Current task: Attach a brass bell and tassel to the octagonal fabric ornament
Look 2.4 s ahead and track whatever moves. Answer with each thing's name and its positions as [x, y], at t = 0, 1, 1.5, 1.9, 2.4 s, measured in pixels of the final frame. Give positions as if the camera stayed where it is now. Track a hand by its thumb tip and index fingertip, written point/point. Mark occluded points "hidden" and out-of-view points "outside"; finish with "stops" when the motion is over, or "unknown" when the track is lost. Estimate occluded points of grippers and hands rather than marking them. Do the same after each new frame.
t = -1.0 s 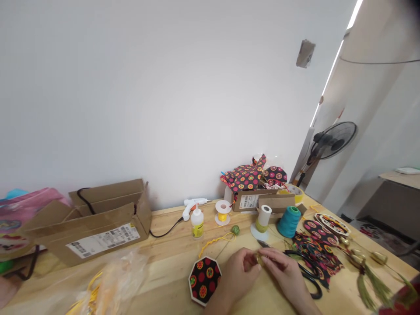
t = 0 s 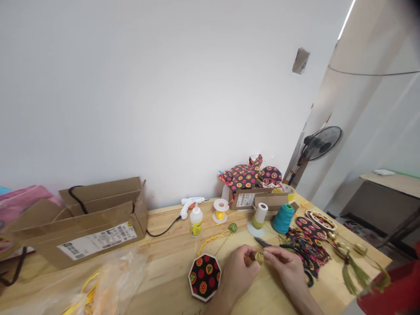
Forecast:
brass bell: [259, 257] [251, 252] [253, 255] stops
left hand: [254, 264]/[258, 257] [252, 258]/[252, 246] [252, 264]/[256, 251] [253, 264]/[256, 251] [255, 264]/[253, 248]
right hand: [264, 253]/[263, 251] [262, 262]/[250, 253] [258, 262]/[255, 265] [260, 263]/[255, 262] [261, 262]/[257, 262]

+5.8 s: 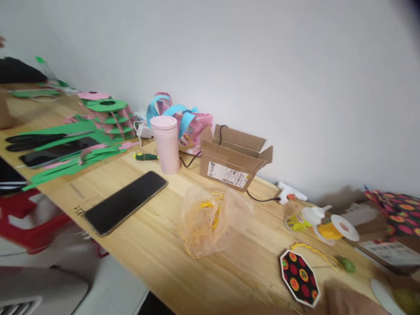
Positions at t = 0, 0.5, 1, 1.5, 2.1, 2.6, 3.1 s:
brass bell: hidden hidden [383, 313] [383, 313] [386, 312] [384, 307] [383, 303]

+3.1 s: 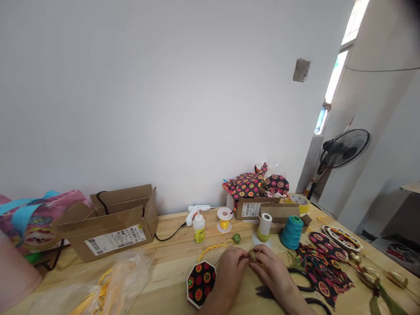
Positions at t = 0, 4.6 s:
left hand: [245, 257]/[252, 260] [245, 235]/[245, 243]

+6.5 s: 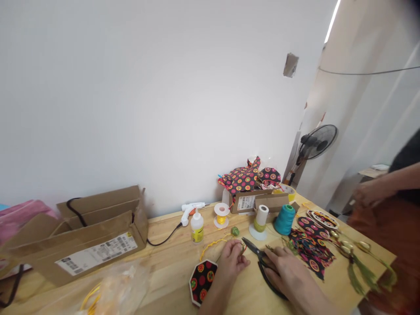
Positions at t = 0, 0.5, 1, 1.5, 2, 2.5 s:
brass bell: hidden [237, 248] [239, 244] [220, 250] hidden hidden
clear plastic bag of yellow cords: [113, 291] [113, 291] [113, 291] [113, 291] outside outside
short red string loop: [244, 248] [243, 249] [241, 254] [239, 259] [236, 264] [236, 264]
left hand: [242, 241]/[240, 244] [239, 242]/[239, 245] [233, 239]/[242, 243] [175, 252]/[180, 244] outside outside
right hand: [268, 264]/[260, 251] [253, 234]/[252, 239] [238, 247]/[236, 239] [218, 258]/[217, 249] outside outside

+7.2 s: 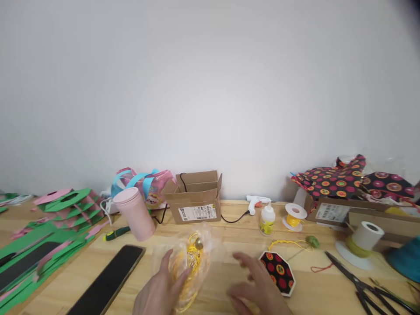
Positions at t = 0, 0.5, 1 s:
clear plastic bag of yellow cords: [189, 265] [184, 266] [178, 268]

